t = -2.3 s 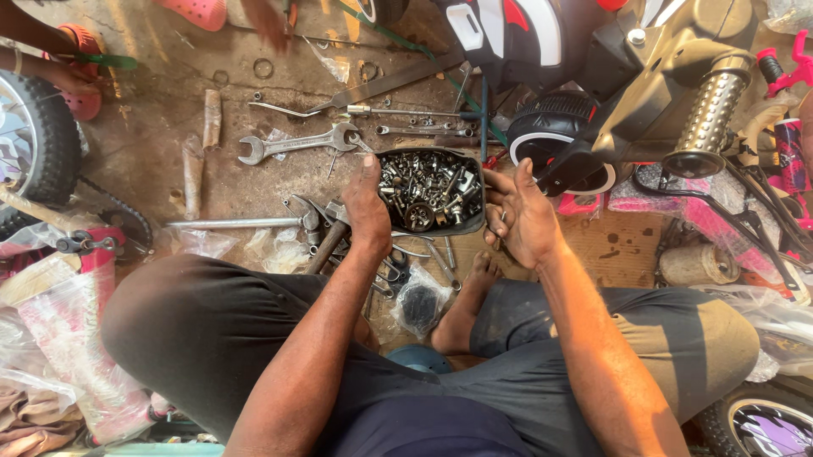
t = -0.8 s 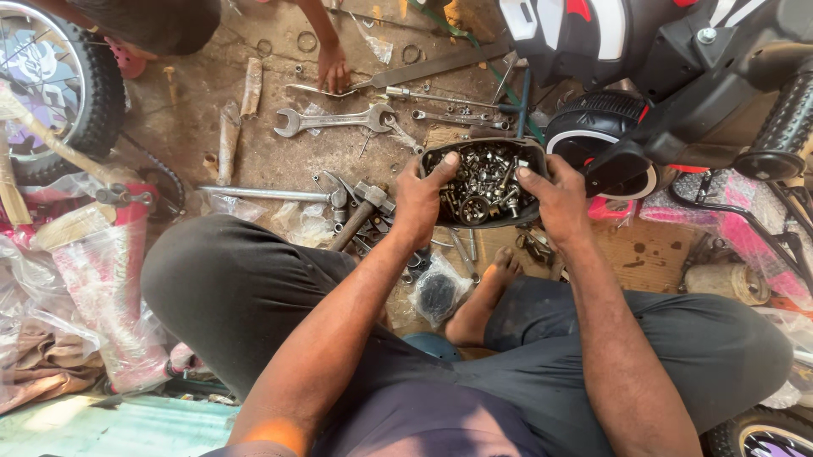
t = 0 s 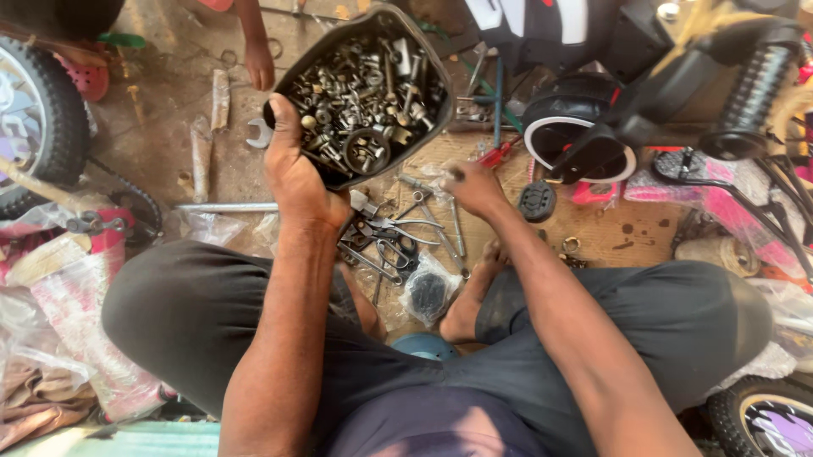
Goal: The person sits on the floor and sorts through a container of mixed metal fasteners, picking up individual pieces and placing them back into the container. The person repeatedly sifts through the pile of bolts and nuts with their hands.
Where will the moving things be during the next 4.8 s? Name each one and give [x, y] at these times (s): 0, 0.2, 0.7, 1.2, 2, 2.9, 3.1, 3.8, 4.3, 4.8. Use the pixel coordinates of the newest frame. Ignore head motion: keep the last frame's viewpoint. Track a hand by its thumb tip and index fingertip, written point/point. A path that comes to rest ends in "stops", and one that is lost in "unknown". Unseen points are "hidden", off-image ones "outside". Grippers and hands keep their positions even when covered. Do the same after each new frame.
black container of nuts and bolts: [360, 99] [340, 91] [268, 107] [290, 85] [461, 176] [461, 175] [460, 175] [458, 176] [454, 179] [445, 184]
long steel T-handle socket wrench: [470, 99] [470, 99] [470, 99] [416, 123] [425, 127] stops
left hand: [271, 98]/[312, 80] [248, 101]/[290, 74] [178, 121]/[217, 85] [196, 106]/[234, 73] [409, 147]/[420, 154] [397, 139]/[418, 148] [397, 138]/[417, 149] [397, 142]/[417, 151] stops
right hand: [443, 180]/[452, 169] [413, 152]/[429, 132] [370, 102]/[373, 90] [389, 162]/[392, 156] [529, 163]/[501, 157] [504, 176]/[492, 173] [493, 205]/[490, 190] [539, 128]/[511, 129] [514, 140]/[526, 115] [473, 191]/[453, 170]

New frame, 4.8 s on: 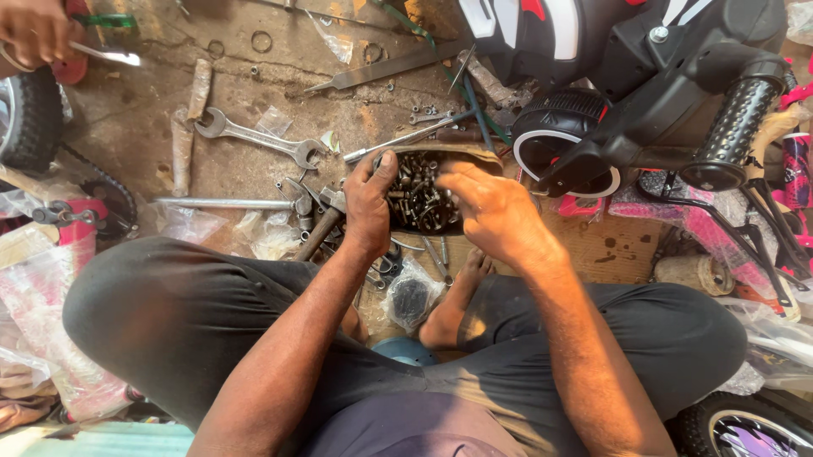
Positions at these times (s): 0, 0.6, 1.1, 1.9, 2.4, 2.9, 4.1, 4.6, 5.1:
left hand: [385, 153]/[403, 152] [373, 150]/[401, 160] [371, 148]/[396, 160] [373, 146]/[397, 151] [380, 145]/[394, 149] [380, 151]/[384, 135] [382, 149]/[382, 134] [414, 173]/[389, 143] [387, 151]/[381, 140]
right hand: [459, 199]/[440, 178] [493, 200]/[472, 189] [515, 166]/[503, 156] [509, 142]/[475, 140] [498, 147]/[482, 154] [497, 166]/[488, 164] [495, 165]/[485, 148] stops

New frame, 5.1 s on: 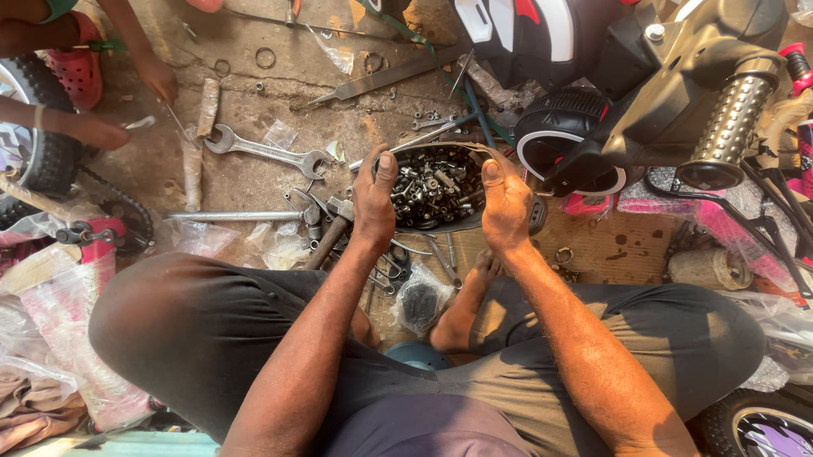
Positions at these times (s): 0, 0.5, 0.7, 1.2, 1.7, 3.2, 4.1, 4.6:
left hand: [386, 159]/[382, 148] [382, 159]/[384, 143] [381, 160]/[384, 142] [381, 157]/[385, 141] [404, 164]/[382, 149] [387, 161]/[386, 149] [393, 175]/[392, 155] [381, 162]/[387, 149]
right hand: [489, 166]/[482, 150] [500, 168]/[493, 154] [501, 173]/[496, 154] [502, 171]/[495, 152] [493, 167]/[484, 150] [479, 184]/[483, 146] [455, 188]/[488, 151] [483, 186]/[490, 147]

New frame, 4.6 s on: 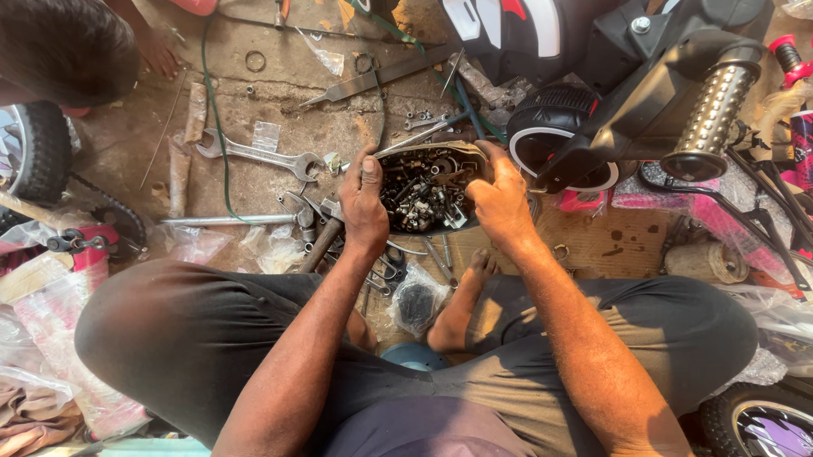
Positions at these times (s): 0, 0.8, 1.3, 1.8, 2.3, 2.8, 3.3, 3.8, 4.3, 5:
right hand: [473, 181]/[479, 142] [460, 178]/[473, 143] [467, 166]/[476, 143] [466, 163]/[476, 142] [444, 192]/[485, 135] [466, 168]/[476, 144] [490, 155]/[488, 133] [492, 163]/[486, 150] [484, 163]/[479, 147] [482, 163]/[480, 146]

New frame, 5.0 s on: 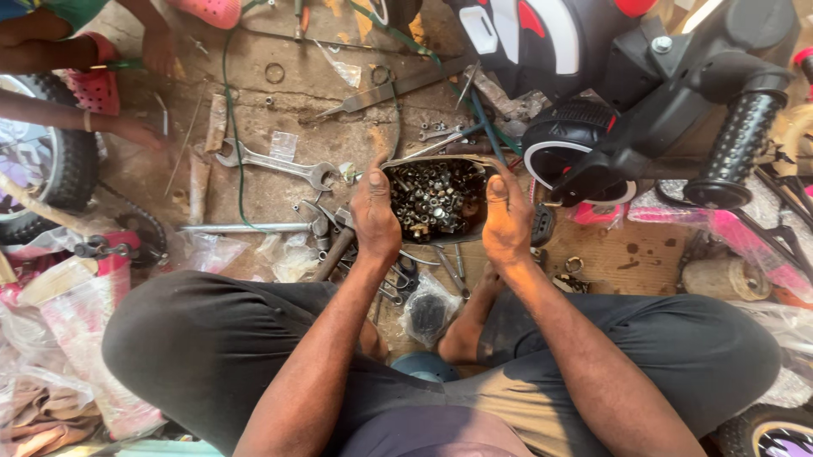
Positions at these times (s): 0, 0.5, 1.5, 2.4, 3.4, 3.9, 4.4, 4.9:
right hand: [493, 178]/[490, 160] [491, 179]/[487, 162] [500, 179]/[501, 151] [490, 174]/[488, 156] [493, 177]/[491, 156] [487, 180]/[482, 163] [482, 179]/[477, 165] [484, 180]/[477, 175]

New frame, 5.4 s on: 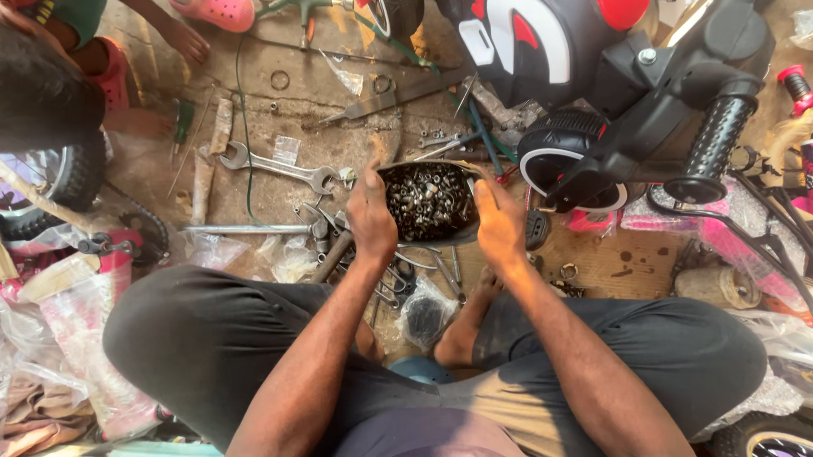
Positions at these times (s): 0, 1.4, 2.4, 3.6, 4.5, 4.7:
left hand: [372, 180]/[374, 161] [366, 180]/[374, 163] [360, 178]/[372, 167] [393, 181]/[386, 180] [363, 185]/[381, 170] [364, 190]/[381, 171]
right hand: [482, 186]/[479, 168] [479, 190]/[479, 174] [473, 189]/[472, 174] [469, 190]/[471, 174] [448, 209]/[480, 168] [433, 211]/[493, 159]

